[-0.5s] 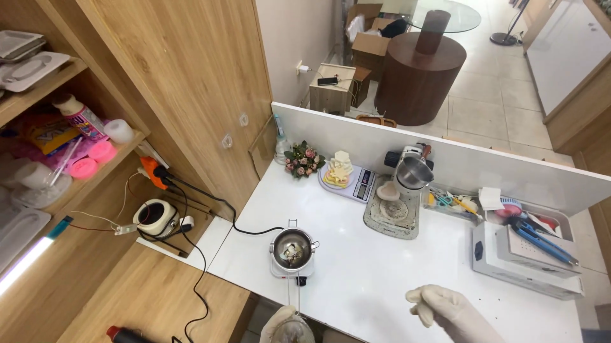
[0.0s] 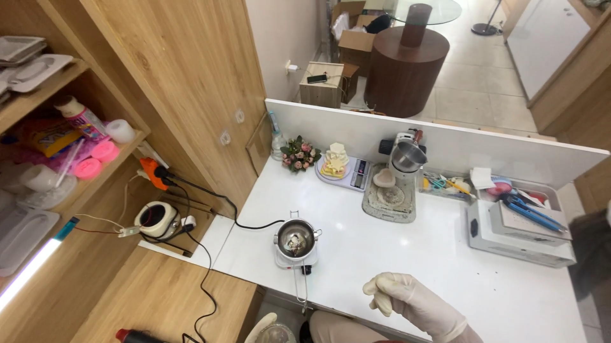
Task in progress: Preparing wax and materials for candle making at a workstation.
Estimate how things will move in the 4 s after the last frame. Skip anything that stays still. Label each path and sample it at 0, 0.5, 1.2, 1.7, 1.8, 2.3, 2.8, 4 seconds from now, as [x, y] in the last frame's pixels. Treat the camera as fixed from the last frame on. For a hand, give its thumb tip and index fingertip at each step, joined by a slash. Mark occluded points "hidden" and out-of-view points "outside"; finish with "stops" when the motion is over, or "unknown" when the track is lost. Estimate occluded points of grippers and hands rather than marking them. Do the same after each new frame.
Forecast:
ribbed glass jar: hidden [276, 333] [275, 225] [272, 235] [271, 232] [267, 233] [258, 238] [247, 242]
small gold spoon: hidden [284, 340] [285, 250] [283, 225] [281, 221] [270, 222] [256, 243] [246, 236]
right hand: [381, 277]/[365, 293] [373, 300]/[356, 304] [271, 292]/[272, 256] [301, 240]/[296, 230] [297, 235]/[293, 223] [280, 240]/[277, 224] [273, 250]/[270, 240] [267, 249]/[263, 234]

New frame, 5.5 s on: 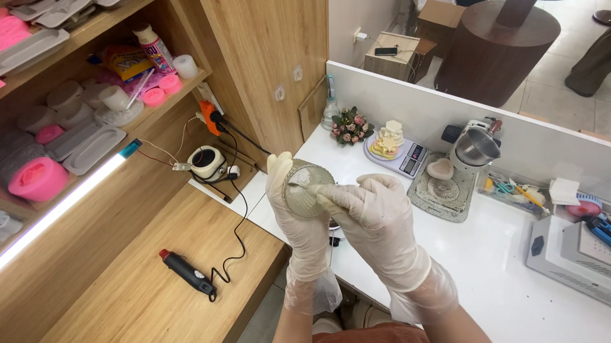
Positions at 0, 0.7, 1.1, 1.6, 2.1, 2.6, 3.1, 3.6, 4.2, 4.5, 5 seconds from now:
ribbed glass jar: [308, 189] [307, 189] [299, 185] [297, 173] [320, 175] stops
small gold spoon: [305, 189] [303, 197] [331, 183] [373, 180] [354, 191] [346, 188] [340, 194] [338, 190] stops
left hand: [308, 189]/[283, 168] [324, 186]/[288, 168] [332, 190]/[293, 160] [306, 167]/[289, 158] [326, 164]/[320, 169] [328, 167]/[318, 172] [330, 169]/[318, 172] [330, 168]/[318, 169] [327, 168]/[317, 171] stops
right hand: [323, 200]/[320, 185] [317, 216]/[313, 201] [358, 193]/[356, 187] [387, 182]/[383, 178] [360, 202]/[359, 189] [355, 203]/[349, 189] [351, 208]/[340, 198] [350, 207]/[339, 195] [349, 202]/[339, 195] stops

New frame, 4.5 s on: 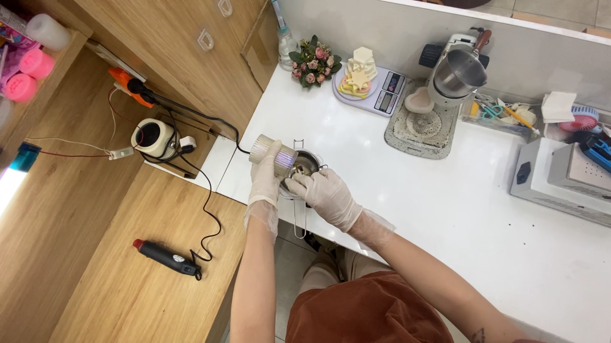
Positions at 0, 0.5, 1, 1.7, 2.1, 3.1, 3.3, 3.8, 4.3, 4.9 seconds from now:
ribbed glass jar: [273, 155] [273, 154] [273, 154] [279, 155] [278, 152] [275, 202] [273, 206] [259, 223] stops
small gold spoon: [289, 175] [288, 176] [288, 176] [290, 178] [291, 177] [345, 166] [294, 216] [265, 222] [249, 218] [247, 223]
left hand: [278, 143]/[272, 145] [277, 142]/[271, 145] [278, 143]/[272, 146] [285, 143]/[275, 143] [284, 143]/[272, 141] [298, 199]/[258, 184] [301, 203]/[253, 188] [293, 219]/[234, 204] [272, 212]/[226, 205] [286, 207]/[227, 211]
right hand: [303, 187]/[290, 180] [301, 189]/[288, 184] [297, 191]/[285, 185] [301, 193]/[285, 183] [301, 197]/[290, 190] [385, 158]/[365, 165] [349, 220]/[336, 214] [275, 251]/[260, 240] [268, 240]/[260, 228] [268, 240]/[262, 230]

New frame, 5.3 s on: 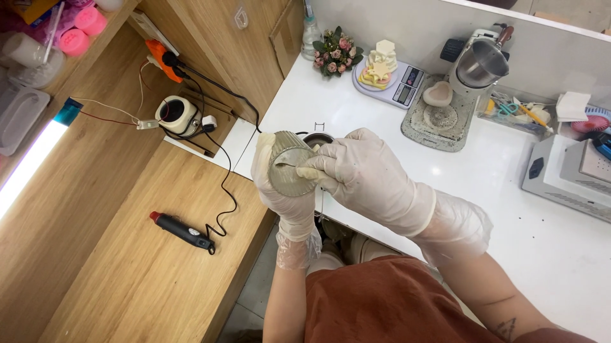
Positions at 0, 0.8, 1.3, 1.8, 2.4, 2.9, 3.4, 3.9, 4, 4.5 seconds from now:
ribbed glass jar: [291, 165] [283, 159] [274, 162] [277, 169] [284, 164] [281, 162] [280, 161] [273, 163] [273, 162] [280, 162]
small gold spoon: [289, 165] [286, 153] [271, 153] [273, 165] [278, 163] [278, 161] [278, 160] [268, 157] [269, 159] [278, 164]
left hand: [318, 157]/[270, 153] [316, 147]/[260, 146] [311, 164]/[292, 148] [315, 162]/[256, 163] [320, 160]/[270, 145] [316, 159]/[269, 143] [316, 161]/[269, 137] [311, 161]/[261, 141] [308, 160]/[263, 138] [312, 165]/[271, 139]
right hand: [310, 177]/[304, 168] [319, 159]/[318, 155] [301, 162]/[299, 159] [306, 168]/[307, 164] [313, 162]/[315, 161] [309, 161]/[309, 157] [311, 162]/[312, 159] [300, 160]/[300, 157] [300, 162]/[302, 158] [308, 163]/[310, 161]

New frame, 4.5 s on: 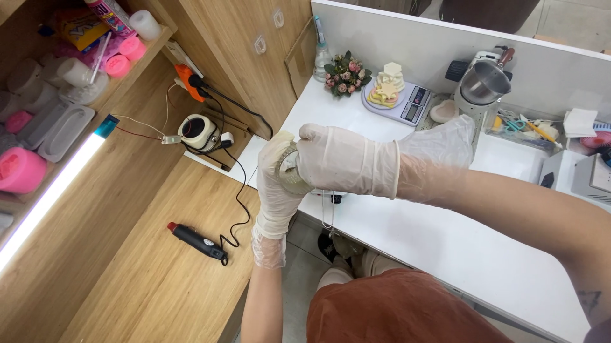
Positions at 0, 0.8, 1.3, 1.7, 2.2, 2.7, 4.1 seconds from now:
left hand: [322, 172]/[285, 145] [327, 177]/[297, 146] [325, 177]/[304, 155] [320, 172]/[288, 135] [317, 166]/[283, 133] [315, 166]/[280, 134] [313, 167]/[277, 139]

